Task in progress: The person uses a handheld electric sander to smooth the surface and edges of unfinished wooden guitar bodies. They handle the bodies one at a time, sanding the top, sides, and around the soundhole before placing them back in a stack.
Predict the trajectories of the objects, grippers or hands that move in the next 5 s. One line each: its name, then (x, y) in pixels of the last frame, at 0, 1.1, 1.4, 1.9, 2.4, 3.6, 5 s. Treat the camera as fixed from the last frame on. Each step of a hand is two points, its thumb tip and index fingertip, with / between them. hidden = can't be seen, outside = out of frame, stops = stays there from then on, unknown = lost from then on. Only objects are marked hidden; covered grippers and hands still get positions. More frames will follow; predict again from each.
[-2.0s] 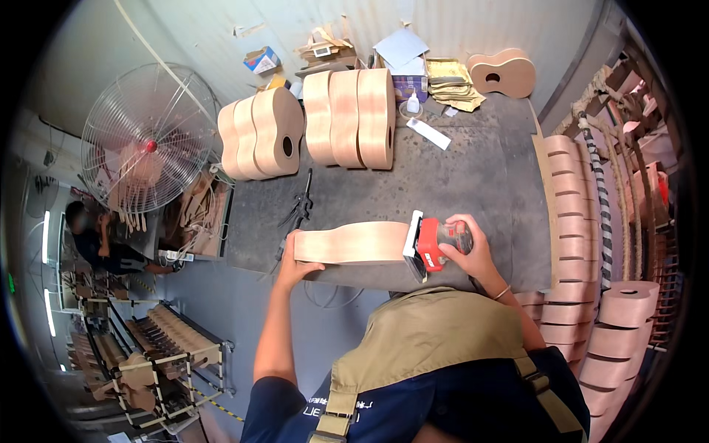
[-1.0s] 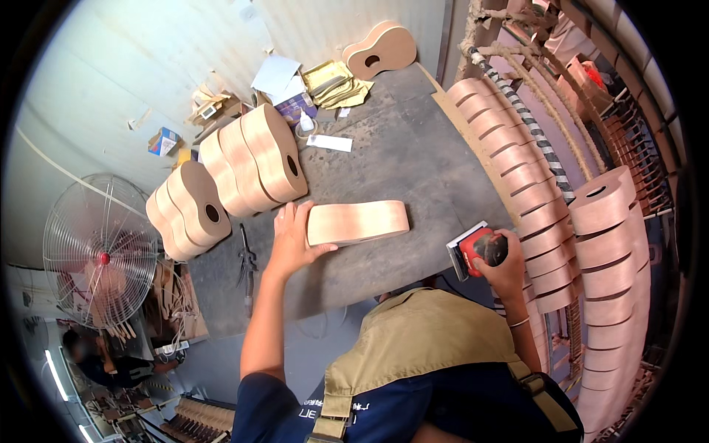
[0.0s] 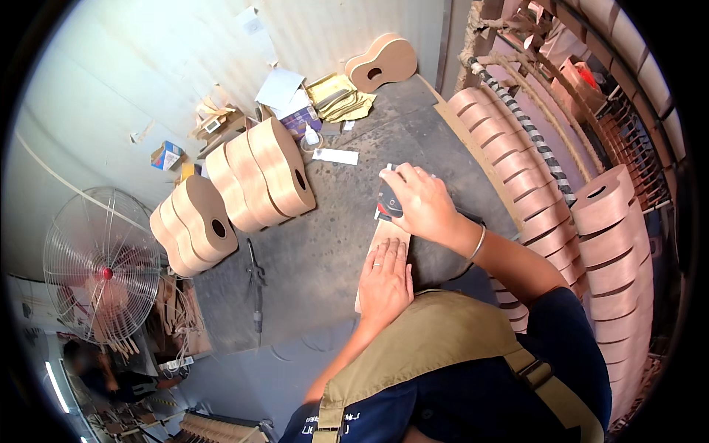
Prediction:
red handheld electric sander: (390, 202) (396, 176) (387, 198) (371, 208) (400, 193) (472, 207) (350, 202)
unfinished wooden guitar body: (384, 244) (391, 231) (383, 242) (385, 245) (387, 236) (390, 242) (403, 241)
left hand: (405, 267)/(400, 243) (404, 268)/(399, 249) (395, 274)/(394, 256) (394, 278)/(395, 258) (394, 279)/(395, 249) (362, 295)/(331, 267) (380, 275)/(377, 277)
right hand: (393, 210)/(384, 175) (389, 173)/(376, 142) (379, 195)/(360, 164) (369, 212)/(345, 174) (396, 180)/(387, 174) (477, 210)/(485, 178) (347, 194)/(344, 173)

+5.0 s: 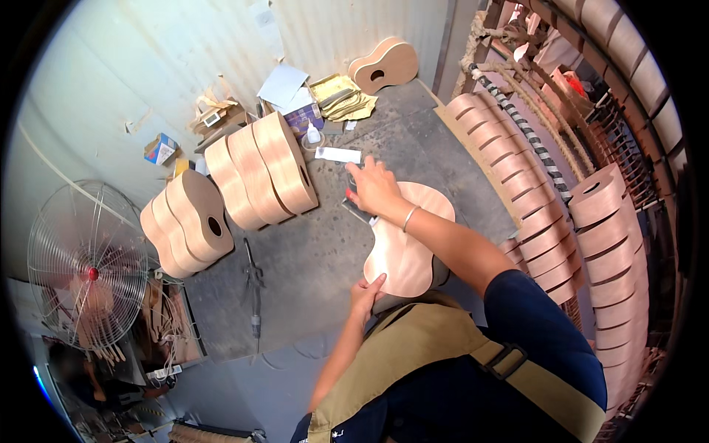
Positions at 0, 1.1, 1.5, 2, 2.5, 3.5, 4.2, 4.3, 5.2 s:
red handheld electric sander: (357, 199) (400, 202) (422, 194) (452, 221) (425, 188) (347, 250) (356, 273) (360, 272) (413, 287)
unfinished wooden guitar body: (407, 240) (405, 245) (407, 242) (402, 241) (401, 238) (410, 227) (413, 225) (415, 224) (407, 232)
left hand: (384, 275)/(380, 278) (380, 277)/(378, 277) (375, 275)/(377, 275) (371, 275)/(373, 278) (364, 273)/(370, 271) stops
right hand: (353, 192)/(352, 169) (394, 200)/(389, 180) (418, 189)/(418, 166) (451, 223)/(456, 203) (426, 175)/(437, 155) (358, 249)/(346, 229) (360, 279)/(350, 258) (363, 278)/(354, 257) (416, 308)/(408, 291)

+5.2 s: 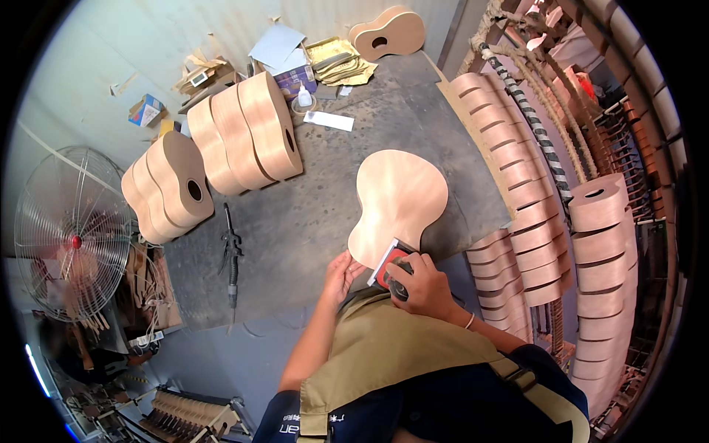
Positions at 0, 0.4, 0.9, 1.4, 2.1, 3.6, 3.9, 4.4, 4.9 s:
red handheld electric sander: (394, 269) (403, 230) (457, 172) (465, 196) (435, 185) (471, 172) (479, 165) (449, 169) (429, 169)
unfinished wooden guitar body: (394, 208) (387, 211) (384, 206) (357, 214) (367, 210) (386, 181) (400, 160) (353, 204) (353, 203)
left hand: (347, 251)/(359, 249) (339, 255)/(350, 252) (368, 245)/(351, 241) (347, 234)/(303, 220) (379, 234)/(336, 202) (391, 203)/(352, 167) (398, 204)/(363, 164) (359, 224)/(302, 198) (376, 217)/(321, 187)
right hand: (396, 291)/(388, 273) (405, 252)/(397, 225) (461, 169)/(470, 149) (469, 205)/(483, 168) (437, 198)/(464, 153) (469, 188)/(501, 152) (473, 188)/(509, 152) (451, 190)/(480, 139) (435, 177)/(458, 138)

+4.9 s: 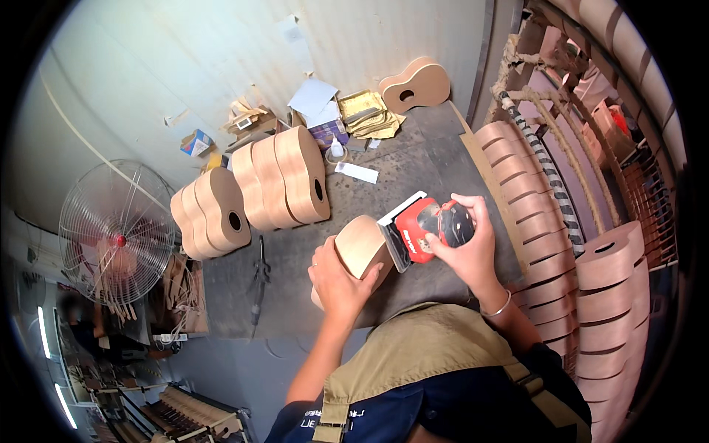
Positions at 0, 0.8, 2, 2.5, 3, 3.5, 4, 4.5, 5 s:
red handheld electric sander: (423, 229) (406, 233) (458, 250) (456, 247) (443, 254) (438, 264) (453, 287) (457, 293) (453, 288)
unfinished wooden guitar body: (359, 253) (342, 278) (357, 281) (346, 280) (345, 301) (229, 270) (222, 197) (237, 201) (236, 204)
left hand: (378, 267)/(333, 237) (343, 303)/(295, 286) (344, 257)/(325, 251) (324, 267)/(294, 264) (352, 314)/(338, 324) (244, 279)/(207, 290) (232, 198)/(199, 199) (245, 196)/(220, 190) (274, 214)/(257, 203)
right hand: (428, 237)/(453, 201) (410, 232)/(427, 205) (466, 243)/(480, 224) (463, 241)/(475, 221) (447, 247)/(456, 223) (442, 259)/(456, 236) (457, 288)/(478, 269) (462, 295)/(483, 277) (459, 290)/(479, 269)

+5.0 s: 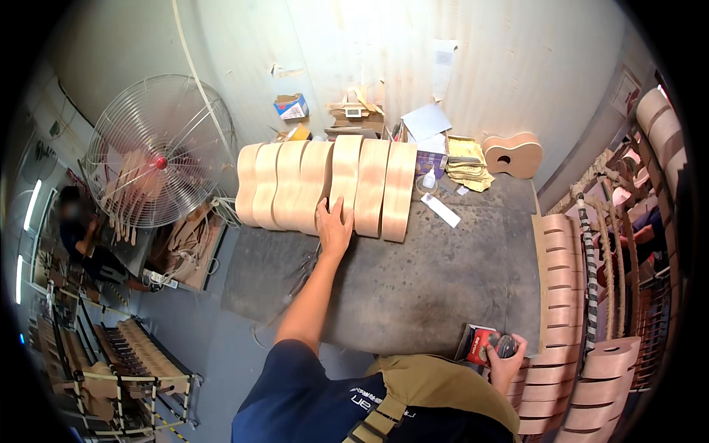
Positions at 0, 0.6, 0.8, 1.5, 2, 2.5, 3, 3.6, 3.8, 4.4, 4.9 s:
red handheld electric sander: (484, 346) (492, 344) (490, 329) (495, 314) (504, 309) (505, 323) (479, 402) (504, 377) (517, 354) (505, 381) (518, 355)
unfinished wooden guitar body: (345, 181) (333, 209) (321, 291) (363, 327) (434, 331) (436, 332) (442, 368) stops
left hand: (350, 213)/(338, 195) (330, 225)/(295, 211) (281, 267)/(255, 247) (335, 303)/(322, 275) (442, 305)/(456, 280) (443, 304)/(458, 281) (464, 354)/(487, 347) (459, 353)/(478, 334) (460, 354)/(480, 334) (461, 350)/(479, 331) (462, 348)/(479, 328)
right hand: (489, 348)/(511, 336) (508, 342)/(510, 326) (514, 332)/(504, 320) (517, 317)/(510, 309) (517, 312)/(521, 310) (515, 328)/(524, 326) (485, 413)/(487, 417) (506, 385)/(518, 385) (516, 362)/(534, 360) (503, 385)/(518, 391) (515, 359)/(534, 360)

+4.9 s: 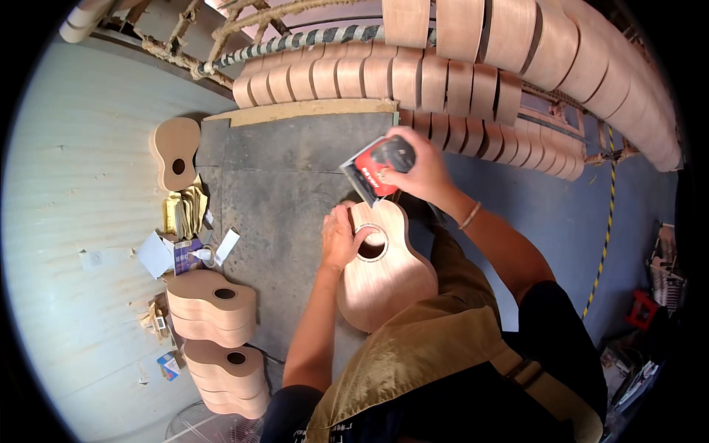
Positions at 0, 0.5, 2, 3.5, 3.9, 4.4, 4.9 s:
red handheld electric sander: (378, 167) (409, 174) (416, 202) (412, 180) (412, 202) (432, 217) (453, 230)
unfinished wooden guitar body: (383, 267) (385, 266) (388, 260) (384, 262) (384, 262) (384, 260) (368, 253)
left hand: (373, 227)/(349, 206) (375, 229)/(350, 206) (366, 220)/(343, 203) (361, 222)/(340, 203) (361, 221)/(338, 203) (361, 216)/(338, 202) (331, 221)/(306, 218)
right hand: (385, 170)/(391, 137) (417, 171)/(426, 151) (422, 209)/(441, 181) (427, 174)/(437, 162) (427, 195)/(436, 178) (447, 217)/(454, 194) (465, 236)/(480, 216)

